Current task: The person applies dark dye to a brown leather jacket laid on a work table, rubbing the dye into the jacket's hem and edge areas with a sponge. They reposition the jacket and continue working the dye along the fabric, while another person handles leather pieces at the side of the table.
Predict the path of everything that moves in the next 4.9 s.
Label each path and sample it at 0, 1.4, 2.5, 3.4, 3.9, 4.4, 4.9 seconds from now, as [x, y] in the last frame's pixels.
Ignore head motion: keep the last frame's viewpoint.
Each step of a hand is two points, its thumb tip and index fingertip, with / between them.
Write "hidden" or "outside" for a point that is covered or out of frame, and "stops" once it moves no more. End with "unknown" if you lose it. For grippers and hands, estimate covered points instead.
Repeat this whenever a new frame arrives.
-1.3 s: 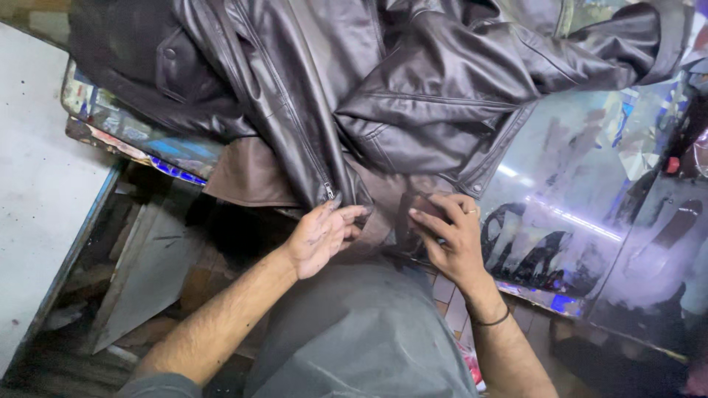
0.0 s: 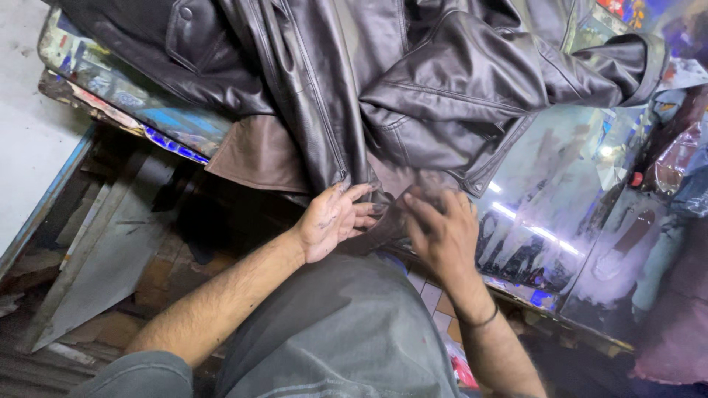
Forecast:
dark brown leather jacket: [382, 66] [377, 67] [370, 68] [378, 37] [330, 23] [382, 25] [361, 46]
dye-stained sponge: [424, 199] [406, 220] [393, 212] [626, 254] stops
left hand: [344, 181]/[381, 188] [335, 178]/[377, 183] [309, 187]/[352, 190] [331, 217]/[335, 206] [194, 99]/[194, 101] [296, 105]/[288, 111] [298, 121]/[267, 107]
right hand: [401, 220]/[398, 203] [411, 245]/[395, 231] [399, 239]/[390, 222] [627, 260]/[674, 259] [543, 188]/[564, 172] [577, 197]/[573, 170] [588, 160]/[566, 134]

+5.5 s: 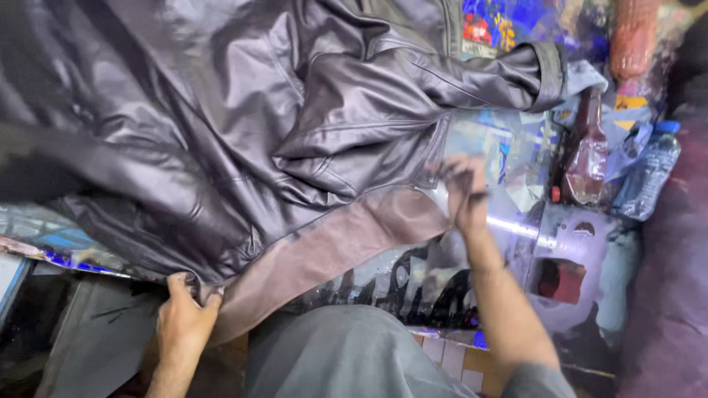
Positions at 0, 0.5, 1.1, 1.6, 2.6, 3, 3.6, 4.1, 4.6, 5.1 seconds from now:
dark brown leather jacket: [238, 116] [238, 114] [229, 125] [229, 125] [229, 125] [230, 121] [226, 122] [222, 128] [220, 125] [230, 124]
dye-stained sponge: [558, 280] [558, 280] [545, 278] [431, 202] [456, 212] [441, 230] [466, 206] [454, 208] [483, 207] [458, 189]
left hand: [219, 292]/[185, 273] [408, 210]/[426, 192] [401, 227]/[413, 202] [379, 233]/[401, 203] [374, 210]/[388, 187] [386, 196]/[400, 175] [387, 195]/[404, 173] [388, 177]/[403, 154] [403, 195]/[415, 165] [411, 174]/[425, 123]
right hand: [485, 194]/[457, 173] [449, 285]/[460, 255] [557, 285]/[575, 273] [413, 202]/[430, 189] [446, 207]/[463, 203] [453, 238]/[456, 221] [479, 209]/[470, 184] [465, 212]/[458, 182] [490, 224]/[484, 183] [438, 190]/[454, 177]

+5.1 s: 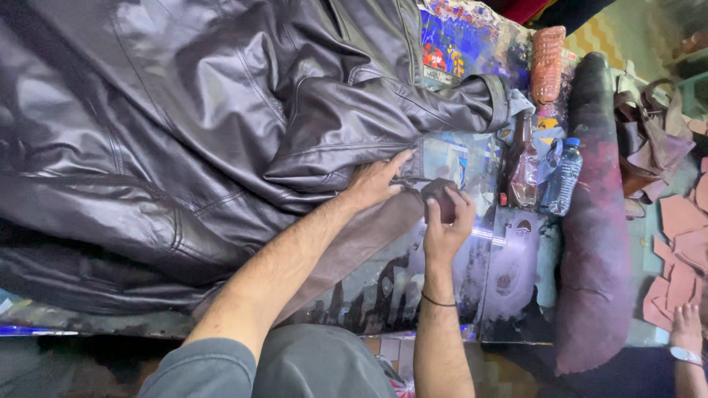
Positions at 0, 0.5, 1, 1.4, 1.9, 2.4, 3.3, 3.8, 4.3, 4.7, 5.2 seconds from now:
dye-stained sponge: [440, 200] [418, 177] [467, 238] [444, 262] [450, 269] [526, 285] [543, 285] [490, 292] [401, 280] [385, 268] [406, 245]
left hand: [404, 189]/[417, 143] [403, 185]/[415, 137] [379, 228]/[400, 191] [366, 296]/[390, 277] [352, 316]/[378, 308] [372, 304]/[398, 281] [437, 275]/[461, 266] [345, 317]/[358, 304] [305, 342]/[324, 333] [293, 343]/[316, 331] [288, 342]/[309, 332]
right hand: [431, 203]/[445, 191] [404, 186]/[406, 174] [474, 238]/[487, 231] [460, 273]/[458, 257] [467, 279]/[463, 264] [518, 281]/[533, 272] [532, 284]/[546, 276] [482, 296]/[499, 285] [394, 287]/[397, 275] [377, 272]/[377, 260] [400, 250]/[404, 240]

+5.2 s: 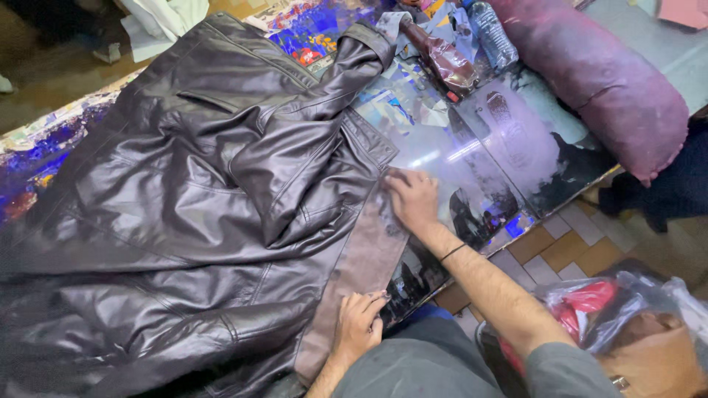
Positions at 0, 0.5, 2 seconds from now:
dye-stained sponge: [396, 181] [454, 177] [393, 185]
right hand: [397, 189]/[391, 179] [450, 189]/[441, 176] [389, 199]/[383, 188]

